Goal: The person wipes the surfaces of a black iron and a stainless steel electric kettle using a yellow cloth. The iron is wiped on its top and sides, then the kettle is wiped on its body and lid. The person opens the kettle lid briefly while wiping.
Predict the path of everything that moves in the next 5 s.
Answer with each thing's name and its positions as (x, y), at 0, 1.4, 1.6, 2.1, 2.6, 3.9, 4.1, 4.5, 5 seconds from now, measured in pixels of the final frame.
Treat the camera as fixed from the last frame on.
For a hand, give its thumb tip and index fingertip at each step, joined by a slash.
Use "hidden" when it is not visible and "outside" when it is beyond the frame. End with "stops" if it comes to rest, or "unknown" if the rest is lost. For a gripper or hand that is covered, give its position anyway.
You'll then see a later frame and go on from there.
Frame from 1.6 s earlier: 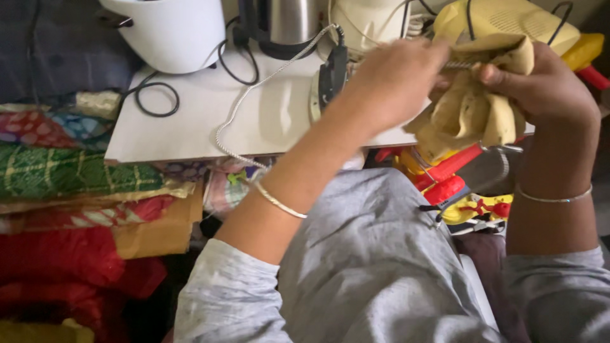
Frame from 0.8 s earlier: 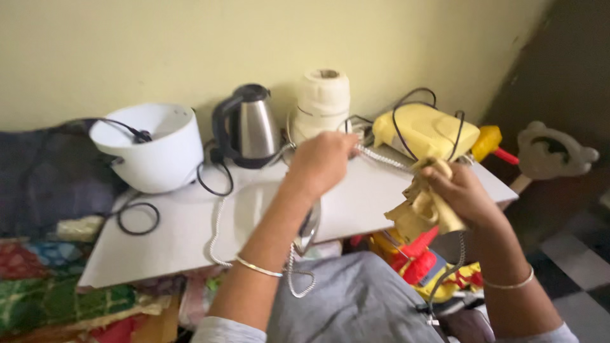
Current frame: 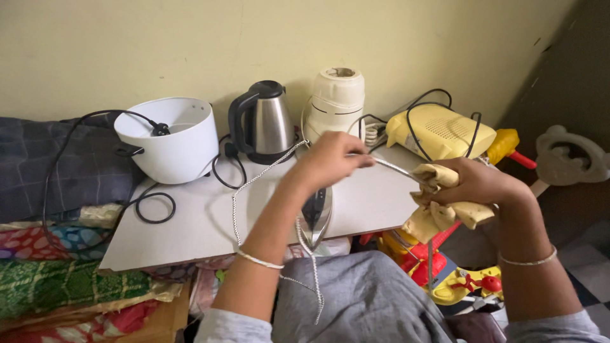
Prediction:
yellow cloth: (443, 202) (432, 187) (379, 194) (413, 214) (378, 227) (399, 261) (393, 257) (402, 243) (411, 246)
braided iron power cord: (383, 163) (406, 201) (232, 192) (359, 179) (360, 189) (367, 207) (364, 205) (370, 219) (355, 216)
left hand: (374, 163)/(365, 162) (400, 201)/(399, 198) (385, 201)/(385, 198) (329, 173)/(330, 166) (351, 188)/(350, 187) (366, 205)/(351, 202) (372, 214)/(355, 199) (387, 231)/(370, 193) (371, 240)/(346, 187)
right hand: (429, 202)/(423, 183) (418, 183)/(413, 179) (387, 198)/(385, 193) (421, 205)/(419, 187) (385, 205)/(374, 199) (386, 245)/(381, 229) (389, 235)/(382, 225) (395, 233)/(386, 211) (402, 226)/(396, 222)

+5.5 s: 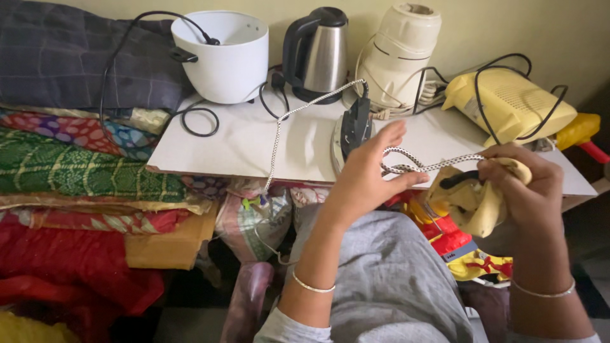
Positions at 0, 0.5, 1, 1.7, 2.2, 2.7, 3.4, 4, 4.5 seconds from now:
yellow cloth: (475, 200) (465, 222) (449, 231) (460, 249) (453, 210) (418, 211) (420, 177) (422, 187) (423, 173)
braided iron power cord: (415, 164) (427, 181) (429, 192) (461, 198) (446, 157) (420, 167) (420, 145) (413, 134) (413, 138)
left hand: (425, 182)/(399, 117) (441, 187)/(428, 162) (443, 191)/(436, 177) (446, 195)/(446, 194) (435, 137)/(434, 137) (410, 153)/(406, 145) (404, 160)/(406, 150) (403, 121)/(399, 123) (404, 115)/(404, 116)
right hand: (485, 168)/(483, 163) (459, 202)/(443, 193) (447, 195)/(437, 194) (472, 207)/(469, 201) (455, 198)/(448, 160) (423, 184)/(433, 154) (435, 156)/(437, 148) (443, 150)/(429, 146) (440, 147)/(439, 143)

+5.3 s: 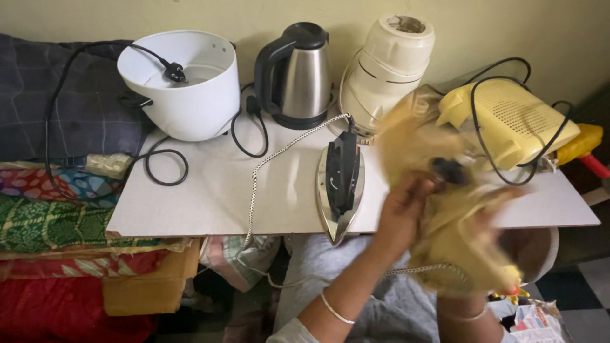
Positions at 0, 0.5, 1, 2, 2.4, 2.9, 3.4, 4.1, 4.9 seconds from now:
yellow cloth: (448, 200) (437, 209) (446, 177) stops
black iron: (341, 183) (341, 183) (341, 183) (341, 183) (341, 183) (341, 183) (324, 162) (355, 199) (331, 192)
braided iron power cord: (419, 270) (415, 202) (397, 174) (319, 203) (333, 195) (343, 217) (388, 209) (383, 221) (381, 196)
left hand: (423, 188)/(428, 183) (444, 211)/(450, 203) (392, 188)/(401, 183) (316, 223)/(317, 224) (333, 224)/(329, 219) (326, 156)/(327, 154) (369, 164)/(332, 161) (345, 204)/(356, 184) (311, 169)/(318, 171)
right hand: (472, 201)/(455, 194) (471, 207)/(470, 196) (459, 138)/(462, 129) (325, 231)/(323, 211) (334, 239)/(335, 214) (361, 224)/(357, 225) (411, 214)/(416, 223) (419, 230)/(415, 228) (431, 149)/(443, 143)

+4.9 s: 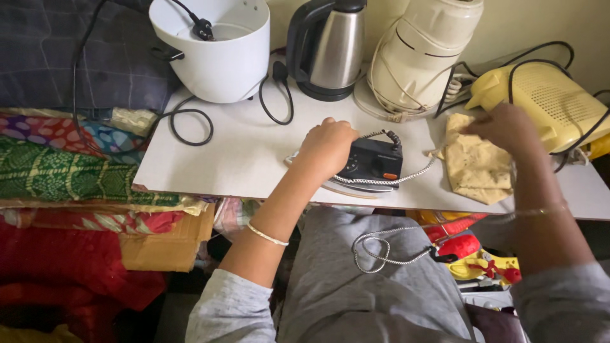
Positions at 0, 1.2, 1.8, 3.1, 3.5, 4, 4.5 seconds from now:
black iron: (367, 166) (356, 159) (356, 163) (352, 164) (348, 163) stops
braided iron power cord: (405, 178) (393, 139) (375, 187) (367, 191) (370, 193) (352, 124) (298, 183)
left hand: (345, 141)/(352, 145) (355, 154)/(342, 152) (345, 140)/(351, 139) (350, 130)/(341, 143) (348, 141)/(336, 145) (332, 121)/(327, 141) (317, 141)/(317, 136)
right hand: (466, 133)/(478, 128) (412, 150)/(409, 148) (411, 161)/(408, 147) (383, 202)/(405, 169) (410, 206)/(421, 201) (383, 137)/(367, 140) (293, 218)/(300, 225)

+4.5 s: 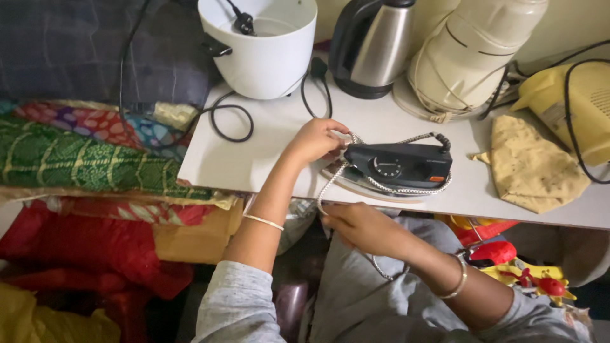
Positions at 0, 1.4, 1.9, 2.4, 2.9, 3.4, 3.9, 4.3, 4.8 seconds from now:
braided iron power cord: (329, 183) (439, 185) (409, 141) (426, 133) (427, 129) (360, 179) (354, 191) (382, 197) (423, 199)
left hand: (350, 139)/(347, 133) (381, 136)/(373, 135) (389, 140)/(385, 114) (412, 128)/(410, 123) (398, 119)/(398, 121) (346, 140)/(338, 139) (337, 170)/(338, 163) (330, 171)/(327, 159) (358, 161)/(361, 145)
right hand: (326, 221)/(333, 228) (469, 155)/(485, 151) (398, 124)/(402, 127) (447, 126)/(439, 122) (469, 168)/(455, 167) (305, 194)/(308, 164) (362, 232)/(362, 216) (436, 228)/(436, 232) (536, 229)/(527, 224)

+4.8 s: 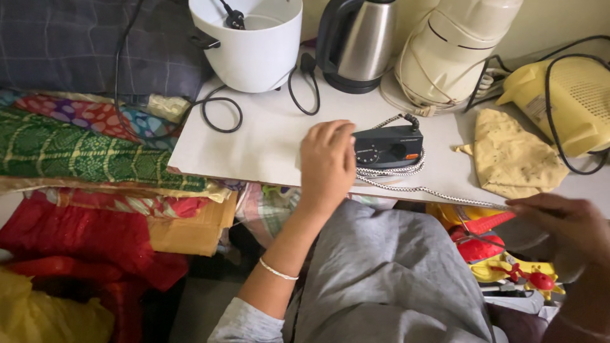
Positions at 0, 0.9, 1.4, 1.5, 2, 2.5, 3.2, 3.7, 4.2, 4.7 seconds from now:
black iron: (383, 152) (389, 153) (389, 153) (389, 153) (381, 157) (393, 152) (384, 157) (371, 154) stops
braided iron power cord: (415, 189) (394, 172) (394, 176) (397, 177) (390, 181) (394, 179) (384, 178) (363, 114) (349, 103) (332, 131)
left hand: (347, 144)/(350, 129) (389, 109)/(377, 112) (397, 111)/(389, 113) (398, 114)/(389, 113) (392, 128)/(388, 130) (403, 121)/(400, 120) (377, 101)/(380, 99) (341, 112)/(336, 109) (331, 101)/(318, 98) (291, 135)/(283, 139)
right hand: (520, 212)/(512, 209) (404, 113)/(403, 102) (392, 96)/(391, 90) (393, 101)/(390, 91) (422, 140)/(421, 123) (418, 150)/(415, 138) (422, 151)/(413, 141) (422, 151)/(415, 141) (425, 150)/(416, 135) (426, 148)/(417, 128)

